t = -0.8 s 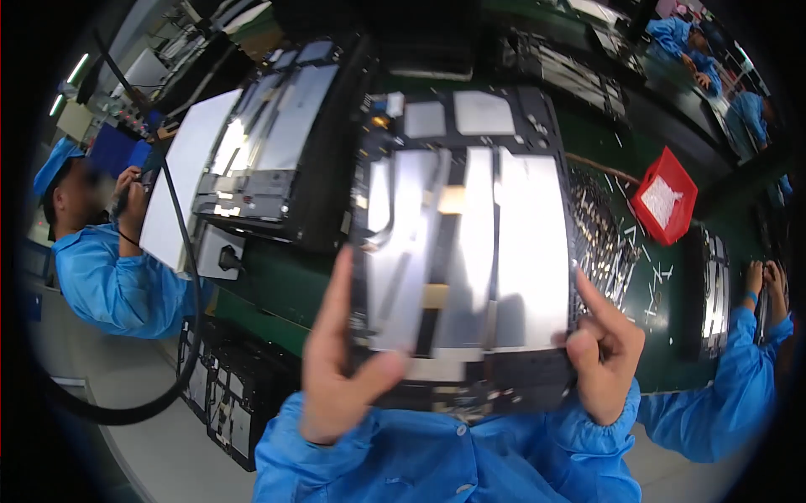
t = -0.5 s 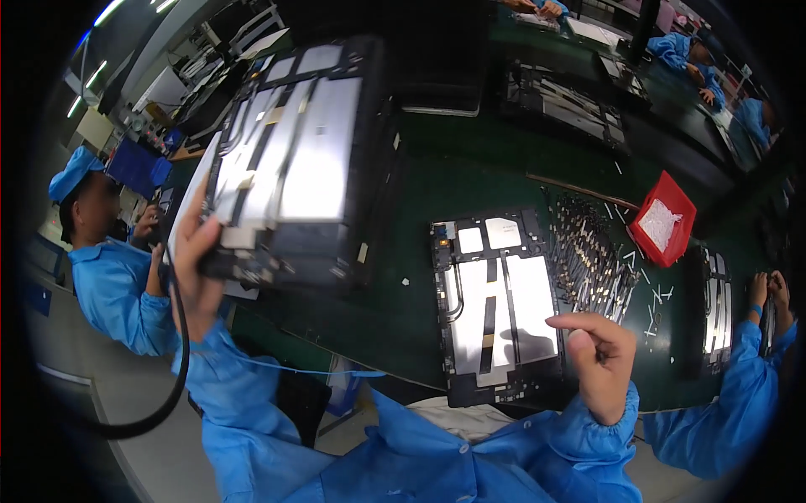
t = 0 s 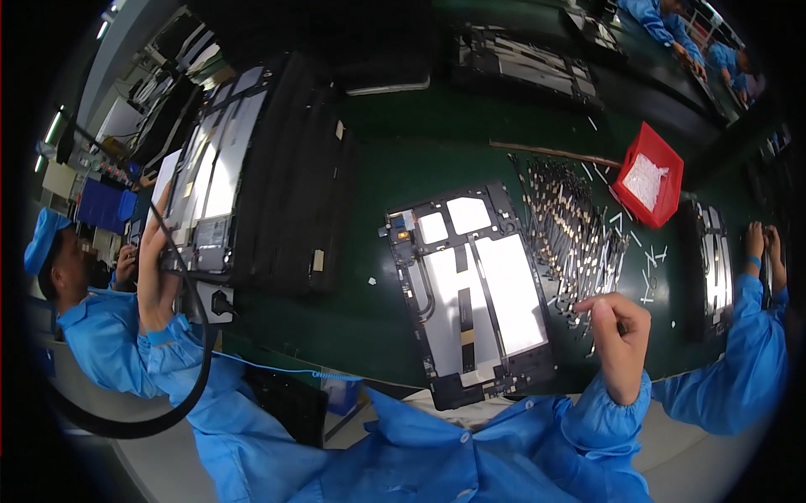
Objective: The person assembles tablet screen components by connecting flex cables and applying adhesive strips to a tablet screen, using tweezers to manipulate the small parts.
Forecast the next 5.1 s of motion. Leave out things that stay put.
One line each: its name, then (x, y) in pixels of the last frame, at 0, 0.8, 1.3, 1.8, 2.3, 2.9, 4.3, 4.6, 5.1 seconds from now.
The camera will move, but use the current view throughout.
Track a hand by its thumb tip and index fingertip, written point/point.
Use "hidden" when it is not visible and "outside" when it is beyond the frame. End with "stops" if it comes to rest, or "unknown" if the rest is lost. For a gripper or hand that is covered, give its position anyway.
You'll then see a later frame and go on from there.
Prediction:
tablet screen assembly: (220, 176) (246, 180) stops
thin black flex cable: hidden hidden (512, 304) (505, 326) (499, 314) (458, 317) (439, 374) (433, 378) (396, 400)
black tweezers: hidden hidden hidden (480, 365) (471, 368) (457, 370) (471, 407) hidden hidden
white adhesive backing strip: hidden hidden hidden hidden hidden hidden (430, 390) (423, 412) (662, 178)
left hand: (160, 233)/(169, 198) (478, 370)/(480, 356) (405, 390)/(409, 371) (417, 430)/(430, 384) (385, 396)/(425, 383) (427, 371)/(416, 361) (425, 403)/(426, 388) (429, 393)/(431, 374) (434, 376)/(425, 368)
right hand: (593, 301)/(575, 308) (598, 295)/(600, 306) (564, 339)/(569, 334) (470, 363)/(474, 355) (463, 373)/(464, 359) (458, 372)/(457, 358) (437, 401)/(433, 381) (452, 410)/(439, 393) (675, 181)/(679, 175)

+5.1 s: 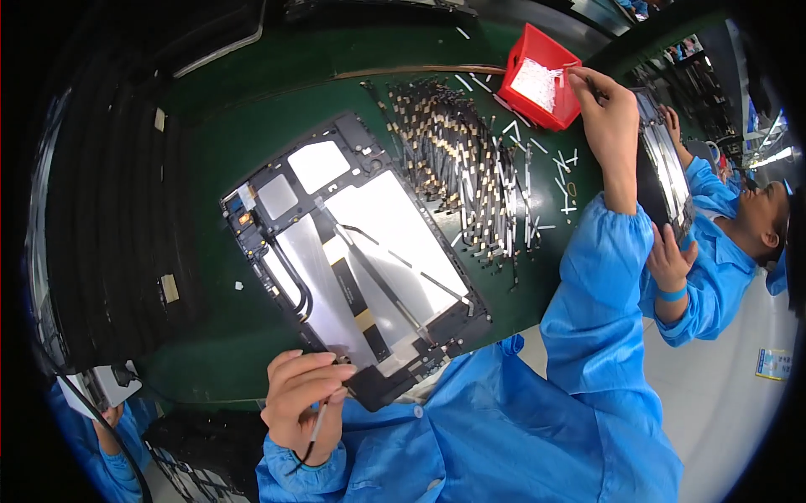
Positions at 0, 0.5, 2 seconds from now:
thin black flex cable: (316, 428) (301, 350) (334, 279)
left hand: (346, 381)/(330, 378) (331, 337)/(316, 330) (340, 304)/(314, 288)
right hand: (581, 77)/(583, 72) (386, 371)/(366, 353) (391, 377)/(371, 360)

